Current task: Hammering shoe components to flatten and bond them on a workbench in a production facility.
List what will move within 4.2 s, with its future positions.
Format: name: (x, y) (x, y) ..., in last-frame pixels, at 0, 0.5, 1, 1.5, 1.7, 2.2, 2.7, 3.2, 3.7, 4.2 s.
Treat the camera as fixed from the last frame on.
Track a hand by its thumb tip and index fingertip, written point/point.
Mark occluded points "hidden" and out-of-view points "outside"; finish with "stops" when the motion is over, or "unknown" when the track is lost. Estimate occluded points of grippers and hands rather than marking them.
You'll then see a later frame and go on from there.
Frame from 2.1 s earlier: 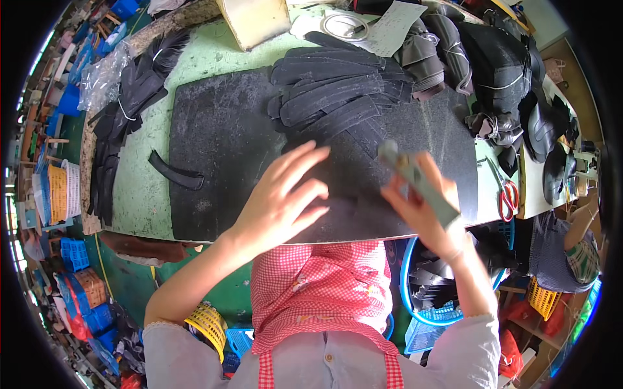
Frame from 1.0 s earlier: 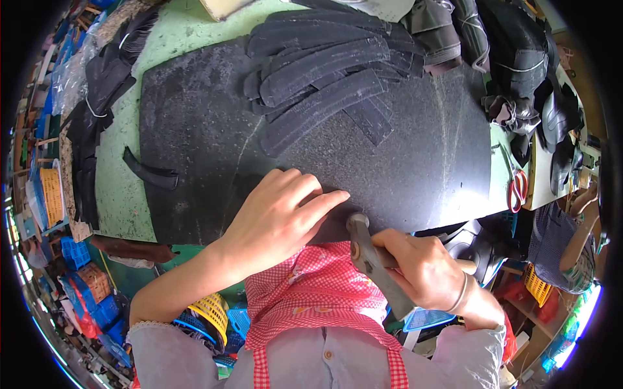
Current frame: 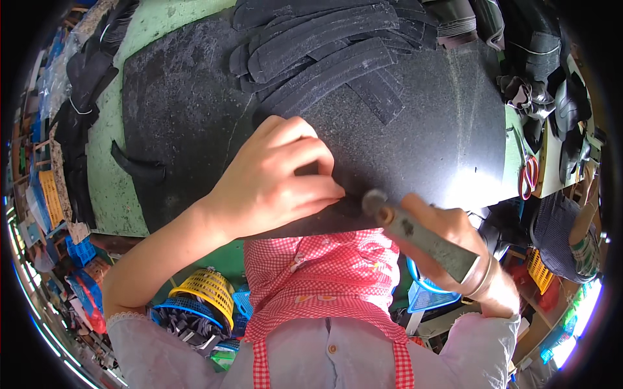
metal cobbler's hammer: (419, 233) (394, 232) (379, 219) (353, 215) (339, 219) (309, 213) (311, 207) (299, 189) (287, 195) (285, 215)
black leather strip: (311, 185) (297, 183) (277, 181) (260, 179) (251, 178) (237, 181) (250, 189) (259, 193) (265, 199) (269, 199)
left hand: (321, 201)/(335, 191) (294, 199)/(310, 185) (275, 194)/(289, 180) (256, 192)/(266, 179) (251, 190)/(254, 176) (236, 189)/(233, 174) (245, 197)/(240, 189) (246, 197)/(239, 192) (247, 205)/(240, 197) (246, 205)/(236, 202)
right hand: (395, 237)/(401, 222) (372, 229)/(377, 214) (353, 223)/(355, 200) (327, 216)/(330, 192) (316, 218)/(319, 196) (291, 217)/(291, 191) (284, 211)/(280, 181) (276, 196)/(275, 171) (265, 204)/(268, 187) (270, 210)/(268, 191)

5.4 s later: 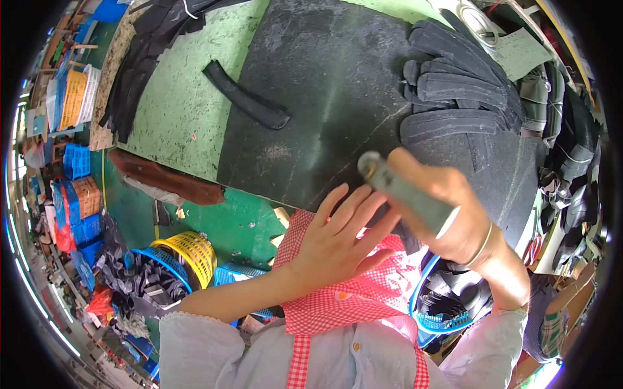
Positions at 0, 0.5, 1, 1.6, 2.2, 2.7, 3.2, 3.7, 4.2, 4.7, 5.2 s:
metal cobbler's hammer: (406, 193) (450, 261) (445, 254) (454, 234) (431, 247) (415, 235) (400, 225) (382, 208) (360, 195) (429, 154) (498, 237)
black leather strip: (389, 216) (370, 170) (371, 186) (366, 185) (360, 180) (346, 169) (338, 167) (324, 168) (312, 165) (334, 148) (309, 96)
left hand: (386, 250)/(393, 209) (384, 198)/(407, 175) (377, 202)/(399, 197) (373, 199)/(392, 196) (359, 198)/(383, 192) (342, 190)/(362, 183) (325, 177)/(341, 171) (302, 168)/(316, 159) (284, 156)/(298, 147) (325, 167)/(340, 162) (428, 140)/(456, 131)
right hand: (391, 198)/(395, 174) (434, 260)/(441, 244) (432, 243)/(438, 235) (439, 220)/(449, 210) (421, 237)/(424, 221) (397, 233)/(406, 213) (384, 214)/(390, 202) (364, 206)/(367, 181) (341, 192)/(345, 168) (392, 166)/(394, 148) (468, 242)/(484, 228)

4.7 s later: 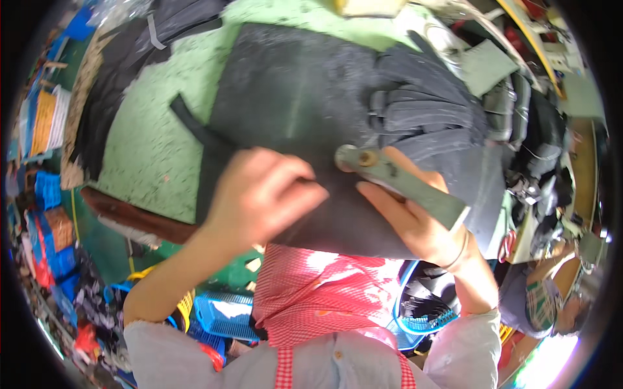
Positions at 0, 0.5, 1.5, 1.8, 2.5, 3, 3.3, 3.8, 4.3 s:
metal cobbler's hammer: (401, 183) (472, 246) (418, 280) (453, 266) (418, 272) (404, 260) (401, 252) (387, 242) (365, 238)
black leather strip: (307, 180) (277, 131) stops
black leather strip: (433, 144) (423, 156) (361, 224) (363, 217) (352, 220) (336, 207) (326, 204) (313, 201) (299, 202)
left hand: (299, 199)/(314, 193) (398, 163)/(425, 152) (364, 238)/(380, 238) (365, 237)/(386, 229) (358, 231)/(376, 229) (336, 219)/(352, 212) (324, 215)/(339, 204) (300, 207)/(316, 197) (289, 201)/(295, 189)
right hand: (365, 196)/(366, 180) (443, 253)/(458, 239) (404, 277)/(405, 261) (425, 266)/(436, 258) (400, 270)/(408, 256) (394, 255)/(398, 238) (380, 256)/(388, 235) (369, 241)/(374, 219) (348, 230)/(350, 215)

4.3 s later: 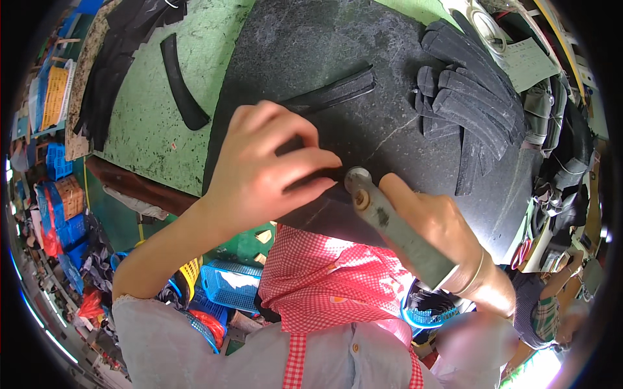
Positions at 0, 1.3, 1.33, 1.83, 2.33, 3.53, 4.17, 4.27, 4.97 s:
metal cobbler's hammer: (397, 229) (395, 199) (397, 196) (388, 217) (366, 214) (457, 268) (450, 257) (470, 247) (433, 260)
black leather strip: (329, 181) (332, 194) (331, 193) (338, 203) (369, 234) (384, 206) (380, 207) (377, 206) (371, 193)
left hand: (316, 177)/(325, 166) (314, 192)/(316, 186) (314, 193)/(316, 187) (311, 202)/(314, 195) (371, 261)/(368, 220) (387, 217)/(409, 211) (383, 217)/(402, 212) (382, 217)/(402, 212) (364, 208)/(382, 204)
right hand: (380, 218)/(384, 202) (364, 214)/(368, 183) (364, 213)/(368, 182) (361, 212)/(364, 184) (360, 216)/(357, 189) (438, 254)/(444, 244) (438, 249)/(446, 238) (448, 238)/(456, 231) (429, 250)/(438, 234)

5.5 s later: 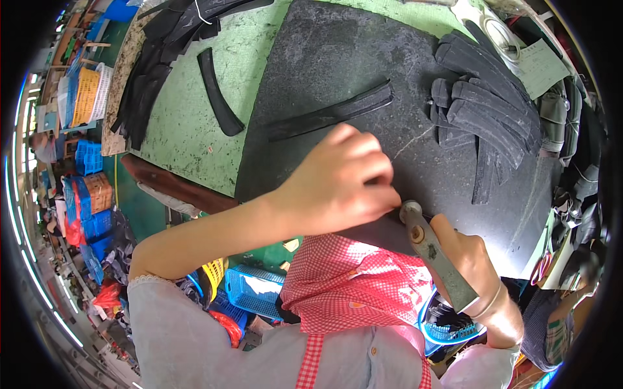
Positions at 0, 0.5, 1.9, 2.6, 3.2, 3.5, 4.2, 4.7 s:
metal cobbler's hammer: (436, 258) (416, 249) (489, 163) (527, 207) (495, 247) (453, 280) (468, 280) (471, 262)
black leather strip: (380, 199) (367, 201) (371, 170) (250, 65) (234, 74) stops
black leather strip: (489, 126) (489, 126) (489, 126) (489, 126) (397, 203) (398, 207) (405, 211) (402, 202)
left hand: (372, 208)/(387, 200) (342, 195)/(360, 186) (339, 178)/(370, 167) (343, 87)/(362, 58) (368, 211)/(402, 195) (375, 209)/(420, 195) (407, 224)/(428, 225) (399, 217)/(418, 213)
right hand: (428, 245)/(429, 236) (408, 238)/(415, 223) (455, 174)/(452, 148) (502, 209)/(508, 188) (472, 256)/(479, 242) (443, 273)/(452, 265) (456, 270)/(463, 261) (454, 260)/(463, 246)

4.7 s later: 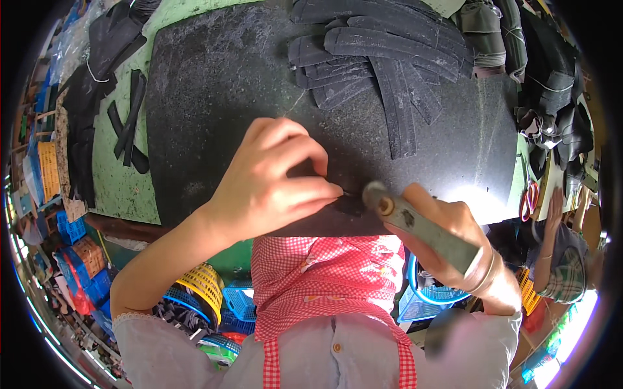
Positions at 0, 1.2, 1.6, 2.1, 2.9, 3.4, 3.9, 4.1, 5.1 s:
metal cobbler's hammer: (422, 229) (345, 228) (336, 207) (308, 196) (289, 201) (285, 181) (289, 206) (279, 215) (397, 252)
black leather strip: (311, 185) (268, 177) (259, 186) (248, 188) (247, 193) (256, 193) (266, 202) (279, 212) (299, 187)
left hand: (319, 200)/(335, 191) (261, 192)/(272, 178) (252, 189)/(254, 178) (241, 189)/(237, 181) (238, 201)/(232, 190) (245, 205)/(237, 196) (249, 212)/(239, 207) (277, 232)/(266, 207) (323, 214)/(344, 190)
right hand: (399, 231)/(404, 213) (329, 213)/(332, 194) (309, 206)/(312, 182) (287, 195)/(286, 176) (270, 196)/(264, 176) (271, 193)/(259, 165) (264, 200)/(263, 182) (265, 204)/(263, 186) (384, 243)/(389, 234)

